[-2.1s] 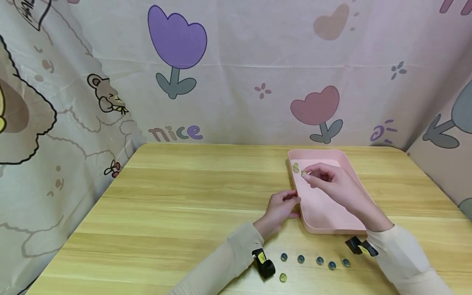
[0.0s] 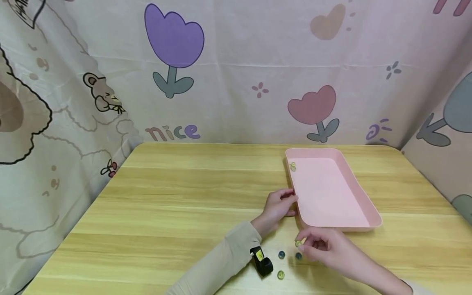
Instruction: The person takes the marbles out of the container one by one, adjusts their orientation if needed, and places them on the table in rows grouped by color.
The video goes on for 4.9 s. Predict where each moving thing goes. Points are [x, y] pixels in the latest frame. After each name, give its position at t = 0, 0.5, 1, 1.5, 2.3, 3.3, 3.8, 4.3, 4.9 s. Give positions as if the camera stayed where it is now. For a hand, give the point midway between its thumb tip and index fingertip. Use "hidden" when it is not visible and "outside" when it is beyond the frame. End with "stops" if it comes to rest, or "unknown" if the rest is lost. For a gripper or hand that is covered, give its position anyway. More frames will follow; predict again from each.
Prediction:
yellow glass marble: [299, 243] [298, 267] [302, 277] stops
right hand: [296, 249] [297, 272] [300, 285] [297, 284] [295, 284] [303, 273] [312, 229] [314, 169] [299, 156]

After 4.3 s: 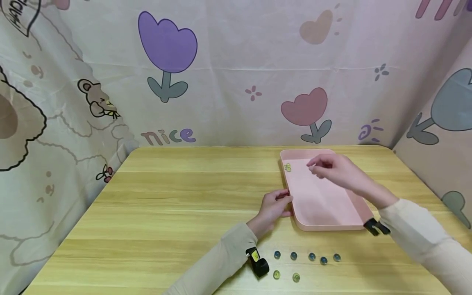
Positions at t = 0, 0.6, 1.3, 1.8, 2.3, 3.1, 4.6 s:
yellow glass marble: [288, 170] [288, 170] [288, 170] [288, 170] [288, 169] hidden [297, 182]
right hand: [307, 169] [292, 156] [288, 164] [287, 169] [286, 171] [290, 161] [296, 186]

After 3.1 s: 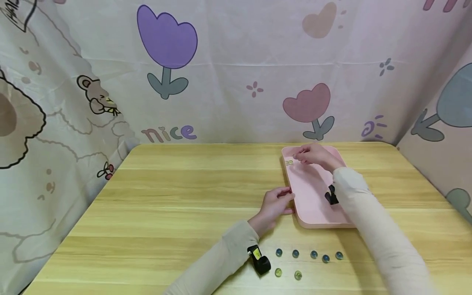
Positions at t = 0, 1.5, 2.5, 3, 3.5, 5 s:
yellow glass marble: hidden [300, 180] [302, 211] [310, 238] [316, 255] [319, 276]
right hand: [292, 158] [298, 185] [301, 216] [310, 244] [317, 260] [319, 283]

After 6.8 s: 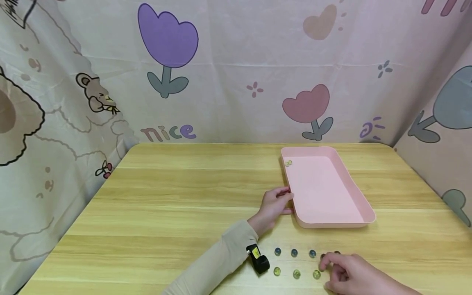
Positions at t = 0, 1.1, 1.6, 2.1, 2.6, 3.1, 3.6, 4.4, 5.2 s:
right hand: [320, 284] [310, 204] [303, 164] [292, 155] [289, 159] [288, 162] [287, 165] [289, 159] [291, 163]

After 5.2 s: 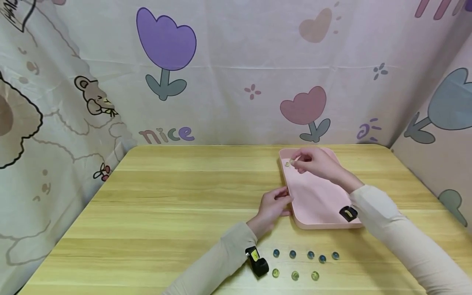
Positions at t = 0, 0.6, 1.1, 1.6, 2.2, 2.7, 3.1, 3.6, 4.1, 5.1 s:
yellow glass marble: [293, 163] [308, 199] [309, 230] [327, 248] [333, 266] [330, 272] stops
right hand: [289, 165] [307, 201] [310, 233] [327, 251] [333, 273] [330, 278] [327, 280] [326, 280] [326, 280] [336, 277]

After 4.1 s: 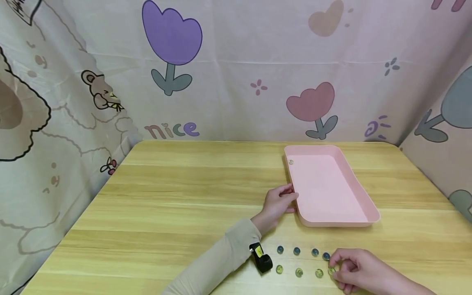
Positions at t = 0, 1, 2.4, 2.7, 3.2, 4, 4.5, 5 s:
right hand: [331, 279] [341, 276] [293, 153] [290, 159] [288, 163] [292, 161] [296, 160] [298, 167]

